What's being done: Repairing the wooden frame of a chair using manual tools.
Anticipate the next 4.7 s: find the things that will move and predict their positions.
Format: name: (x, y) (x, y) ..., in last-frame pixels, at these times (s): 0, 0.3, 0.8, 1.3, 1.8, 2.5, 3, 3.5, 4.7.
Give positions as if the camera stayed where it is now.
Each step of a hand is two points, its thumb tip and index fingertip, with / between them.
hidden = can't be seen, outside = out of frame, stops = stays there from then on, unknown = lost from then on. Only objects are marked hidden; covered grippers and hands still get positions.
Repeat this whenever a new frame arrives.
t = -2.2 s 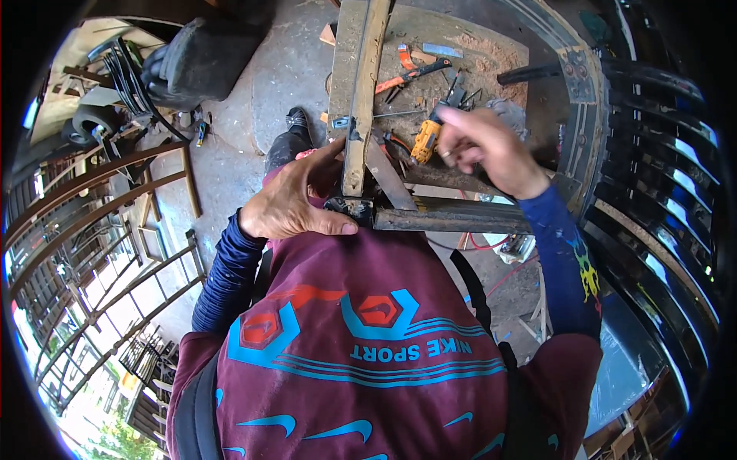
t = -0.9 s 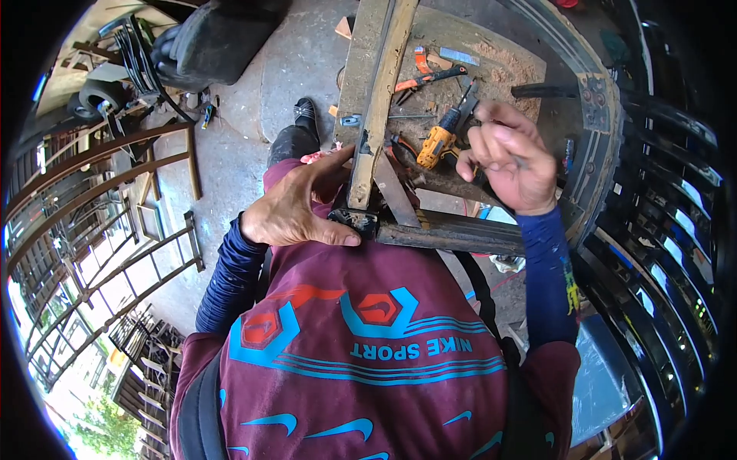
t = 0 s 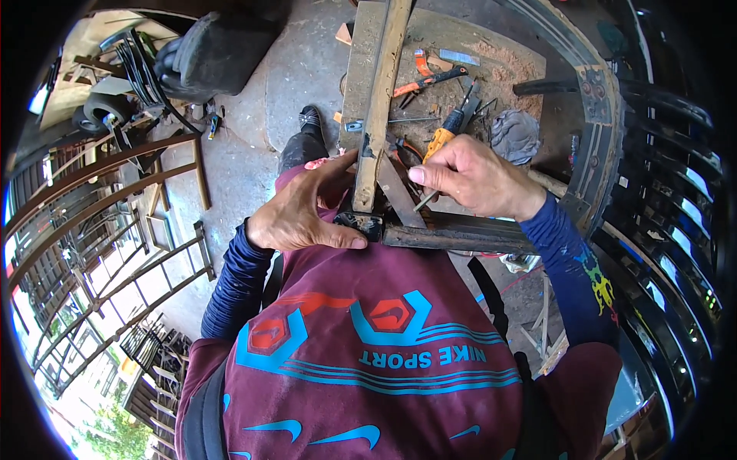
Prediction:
metal hex key: (426, 200) (421, 198) (429, 178) (444, 177) (438, 174) (436, 174) (450, 199) (444, 190) (456, 179)
red and white crumpled rag: (317, 164) (317, 165) (321, 161) (325, 157) (322, 162) (322, 151) (336, 148) (329, 131) hidden
left hand: (365, 249)/(356, 155) (366, 250)/(357, 155) (357, 250)/(347, 158) (358, 252)/(354, 158) (360, 247)/(356, 157) (358, 246)/(373, 166) (356, 251)/(363, 180) (340, 221)/(363, 167) (429, 191)/(428, 207)
right hand: (411, 174)/(449, 192) (413, 175)/(448, 193) (439, 165)/(451, 179) (448, 174)/(440, 176) (462, 168)/(445, 155) (449, 147)/(468, 160) (464, 160)/(481, 194) (461, 148)/(480, 191) (477, 135)/(505, 177)

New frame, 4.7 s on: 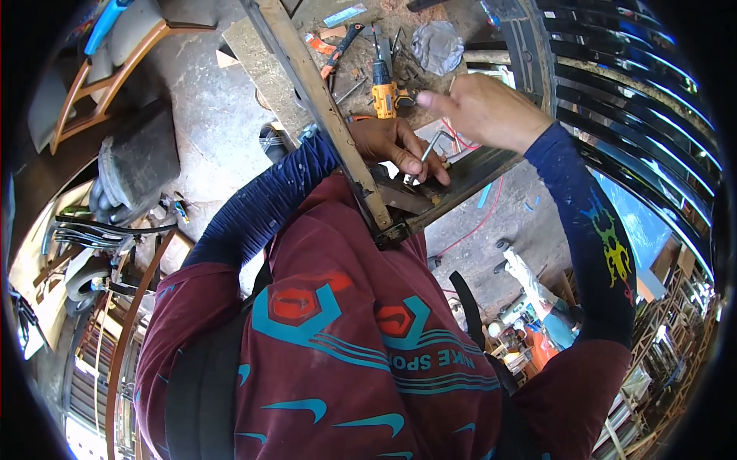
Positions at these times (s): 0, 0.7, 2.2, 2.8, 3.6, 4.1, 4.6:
metal hex key: (428, 151) (421, 154) (426, 153) (504, 143) (472, 182) stops
right hand: (423, 106)/(462, 120) (422, 130)/(435, 136) (422, 124)/(415, 114) (515, 107)/(495, 94) (490, 151)/(477, 139) stops

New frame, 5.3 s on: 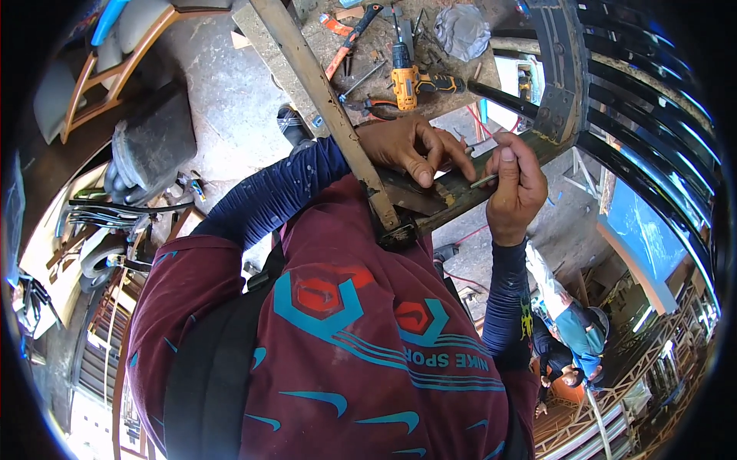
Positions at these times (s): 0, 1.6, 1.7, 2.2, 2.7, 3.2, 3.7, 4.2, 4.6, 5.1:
metal hex key: (484, 179) hidden hidden hidden (375, 46) (389, 69) (404, 98) (421, 132) (405, 141) (408, 138)
red and white crumpled rag: hidden (326, 117) (302, 110) (278, 150) (321, 199) (316, 239) (298, 177) hidden hidden hidden
left hand: (423, 181)/(436, 190) (342, 101)/(365, 104) (284, 89)/(314, 91) (262, 142)/(285, 130) (296, 185)/(309, 171) (297, 229)/(308, 222) (278, 182)/(281, 168) (374, 206)/(332, 178) (365, 193)/(347, 173) (367, 191)/(343, 165)
right hand: (507, 150)/(496, 137) (421, 175)/(420, 155) (421, 184)/(416, 164) (424, 180)/(405, 160) (383, 49)/(385, 42) (380, 50)/(380, 44) (399, 1)/outside (412, 109)/(406, 113) (402, 118)/(396, 120) (407, 118)/(408, 129)

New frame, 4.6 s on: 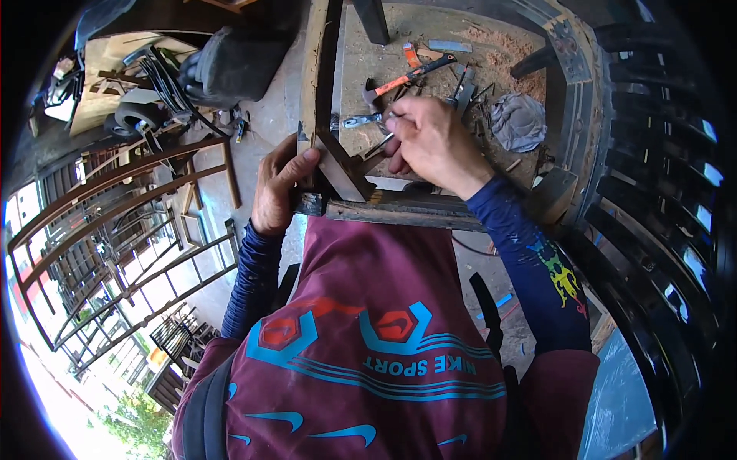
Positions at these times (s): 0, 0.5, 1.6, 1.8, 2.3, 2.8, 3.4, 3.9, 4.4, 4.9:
left hand: (311, 151)/(319, 144) (313, 150)/(322, 137) (303, 155)/(314, 152) (295, 156)/(310, 148) (296, 161)/(308, 147) (293, 163)/(305, 147) (273, 173)/(286, 159) (292, 160)/(306, 153) (297, 158)/(306, 162) (293, 154)/(305, 161)
right hand: (388, 119)/(386, 124) (390, 120)/(388, 133) (456, 273)/(444, 270) (442, 216)/(438, 213) (359, 156)/(354, 166) (357, 172)/(354, 170) (356, 173)/(331, 145) (366, 176)/(350, 168) (369, 156)/(353, 140) (375, 135)/(372, 130)

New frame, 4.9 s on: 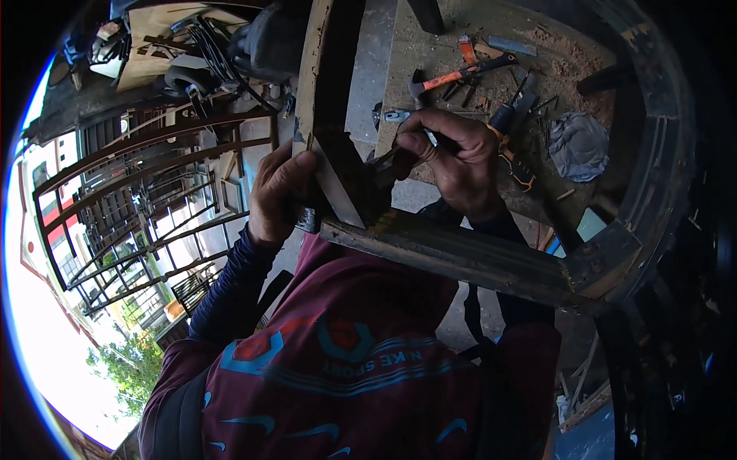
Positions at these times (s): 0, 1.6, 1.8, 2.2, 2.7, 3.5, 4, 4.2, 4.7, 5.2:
metal hex key: (397, 149) (384, 160) (382, 164) (384, 155) (394, 143) (408, 158) (400, 163) (396, 165) (413, 167) hidden
red and white crumpled rag: hidden hidden hidden (354, 132) (376, 150) (425, 194) (411, 194) (407, 193) hidden hidden
left hand: (298, 152)/(320, 157) (305, 151)/(325, 155) (306, 159)/(321, 157) (311, 120)/(326, 110) (358, 104)/(382, 102) (375, 176)/(380, 176) (362, 175)/(373, 177) (352, 175)/(364, 181) (368, 184)/(380, 197) (357, 185)/(367, 197)
right hand: (400, 139)/(399, 132) (395, 132)/(406, 172) (401, 158)/(397, 174) (381, 134)/(387, 148) (395, 167)/(391, 105) (430, 144)/(432, 173) (407, 133)/(425, 186) (406, 146)/(432, 192) (402, 169)/(407, 187) (379, 172)/(417, 166)

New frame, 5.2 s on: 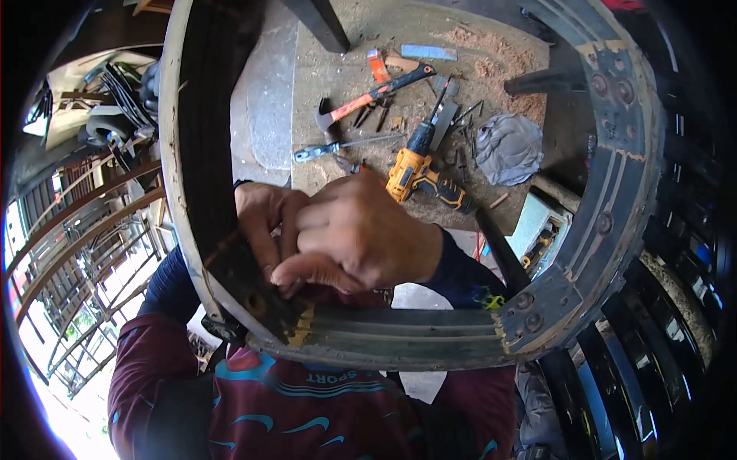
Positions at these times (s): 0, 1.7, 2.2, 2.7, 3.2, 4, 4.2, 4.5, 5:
metal hex key: hidden (339, 249) (370, 257) (358, 257) (352, 261) (330, 246) (322, 253) (339, 249) hidden
orange-handled pliers: (351, 167) hidden (485, 280) (443, 233) (423, 238) (390, 205) (387, 218) (455, 235) (434, 257)
left hand: (271, 285)/(285, 289) (304, 280)/(319, 289) (336, 284)/(345, 295) (323, 279)/(333, 290) (316, 280)/(328, 292) (309, 274)/(328, 291) (303, 270)/(319, 291) (309, 279)/(320, 292) (353, 269)/(363, 285)
right hand: (287, 279)/(327, 254) (442, 350)/(448, 333) (477, 340)/(485, 263) (481, 220)/(440, 173) (459, 243)/(419, 193) (394, 185)/(390, 162) (394, 185)/(387, 167) (460, 218)/(447, 174) (439, 326)/(484, 344)

